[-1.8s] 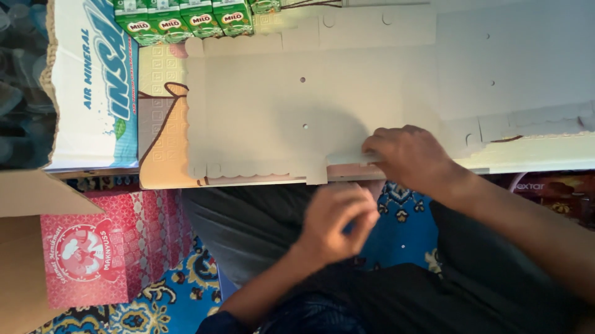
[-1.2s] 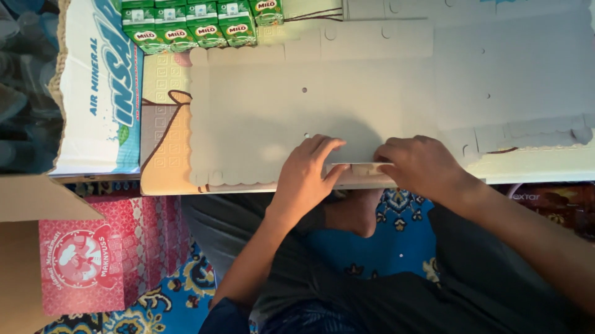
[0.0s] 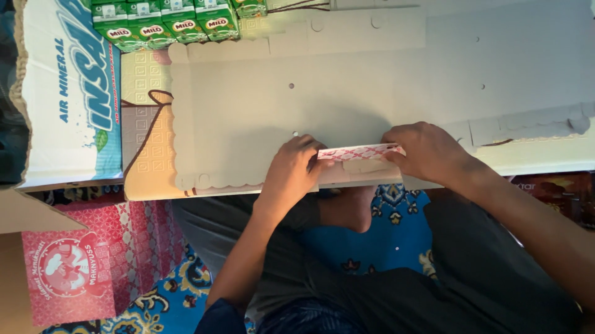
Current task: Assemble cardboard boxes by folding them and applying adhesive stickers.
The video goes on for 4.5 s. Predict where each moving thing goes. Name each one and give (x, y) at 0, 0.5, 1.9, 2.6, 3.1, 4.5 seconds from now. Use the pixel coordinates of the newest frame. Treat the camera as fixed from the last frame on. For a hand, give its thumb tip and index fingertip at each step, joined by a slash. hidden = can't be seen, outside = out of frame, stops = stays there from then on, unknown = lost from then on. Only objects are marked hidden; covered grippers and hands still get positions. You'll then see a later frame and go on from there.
left hand: (330, 162)/(324, 159) (328, 162)/(323, 159) (331, 169)/(331, 147) (338, 175)/(319, 123) stops
right hand: (388, 157)/(386, 146) (384, 159)/(382, 145) (371, 162)/(367, 147) (350, 162)/(354, 153) (341, 158)/(346, 152) (354, 157)/(357, 146)

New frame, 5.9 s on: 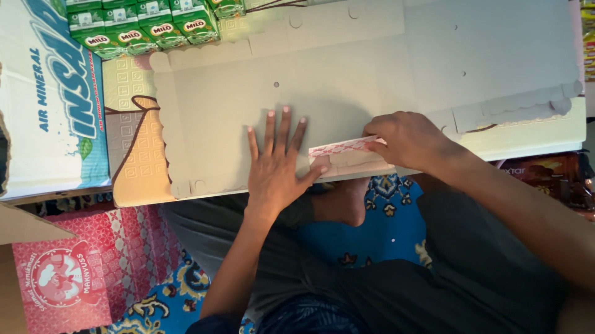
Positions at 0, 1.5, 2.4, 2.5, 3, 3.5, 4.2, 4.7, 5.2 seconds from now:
right hand: (368, 148)/(365, 133) (361, 157)/(356, 145) (340, 150)/(341, 141) (336, 154)/(338, 144) (324, 154)/(328, 144) (316, 158)/(321, 149) (339, 150)/(342, 136) (361, 153)/(359, 141) (365, 147)/(361, 133)

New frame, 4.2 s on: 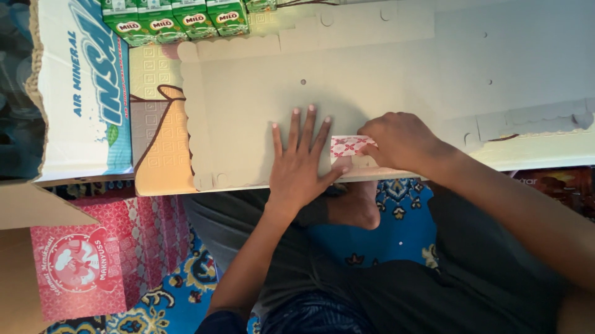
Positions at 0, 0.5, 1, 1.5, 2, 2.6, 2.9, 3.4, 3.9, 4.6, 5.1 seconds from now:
left hand: (349, 171)/(330, 118) (350, 168)/(330, 118) (349, 167)/(330, 117) (349, 168)/(330, 117) (351, 168)/(331, 118) (353, 168)/(330, 118) (351, 171)/(331, 121) (343, 164)/(339, 145) (349, 149)/(331, 147) stops
right hand: (361, 151)/(364, 137) (384, 155)/(382, 144) (388, 149)/(384, 136) (396, 147)/(392, 134) (401, 154)/(397, 143) (398, 160)/(392, 145) (393, 147)/(389, 134) (412, 157)/(408, 144) (405, 146)/(412, 138) (401, 147)/(413, 135) (399, 147)/(413, 139)

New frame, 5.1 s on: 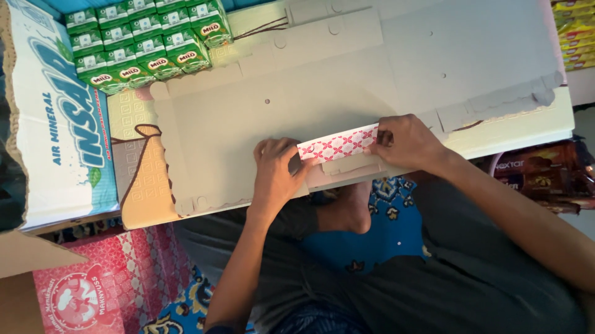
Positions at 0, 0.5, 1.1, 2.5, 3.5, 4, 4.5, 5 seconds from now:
flat cardboard box blank, grey inside with pink patterned outside: (336, 105) (364, 103) (384, 103) (378, 109) (378, 109) (371, 90) (369, 85) (367, 90)
left hand: (317, 161)/(297, 160) (347, 166)/(344, 162) (357, 182)/(349, 161) outside (303, 228)/(297, 225) (319, 187)/(311, 164) (323, 185)/(315, 164) (321, 175)/(301, 176)
right hand: (368, 151)/(380, 141) (410, 149)/(409, 138) (409, 161)/(422, 121) (387, 276)/(377, 269) (354, 214)/(340, 189) (346, 193)/(334, 154) stops

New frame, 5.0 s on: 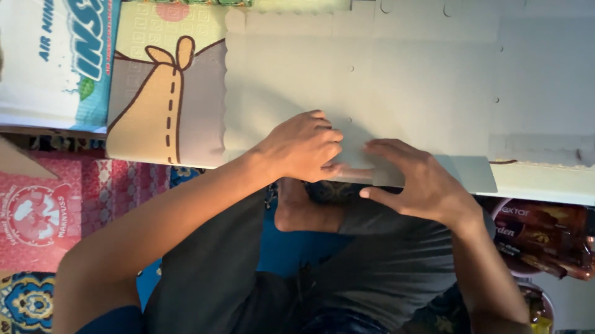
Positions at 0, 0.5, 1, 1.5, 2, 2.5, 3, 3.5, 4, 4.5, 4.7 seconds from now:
left hand: (341, 165)/(318, 159) (342, 170)/(327, 153) (332, 172)/(346, 115) (332, 171)/(346, 117) (333, 172)/(345, 116) (333, 172)/(347, 117) (332, 171)/(346, 115) (339, 151)/(346, 116) (338, 152)/(344, 115) (341, 158)/(344, 115) (340, 150)/(342, 117)
right hand: (361, 192)/(363, 151) (356, 174)/(356, 160) (353, 159)/(353, 151) (352, 154)/(351, 149) (352, 152)/(354, 147) (353, 151)/(354, 146) (392, 190)/(393, 143) (413, 170)/(402, 152) (423, 170)/(403, 154) (421, 166)/(402, 154) (418, 158)/(406, 150)

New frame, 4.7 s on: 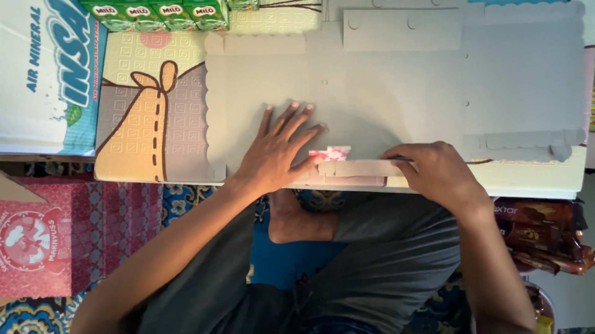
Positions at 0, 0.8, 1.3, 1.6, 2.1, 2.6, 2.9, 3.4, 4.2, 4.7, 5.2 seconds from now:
left hand: (321, 160)/(321, 128) (336, 178)/(340, 165) (332, 159)/(343, 145) (334, 160)/(344, 139) (340, 176)/(339, 158) (339, 156)/(330, 157) (334, 159)/(330, 157) (330, 156)/(327, 157) (331, 170)/(333, 161) (319, 191)/(327, 158) (307, 185)/(290, 132)
right hand: (396, 163)/(385, 156) (421, 191)/(436, 170) (433, 181)/(437, 166) (438, 157)/(444, 150) (440, 130)/(443, 128) (444, 152)/(445, 150) (440, 168)/(443, 165) (437, 140)/(443, 139) (402, 181)/(416, 161) (340, 184)/(339, 169) (329, 165)/(328, 157)

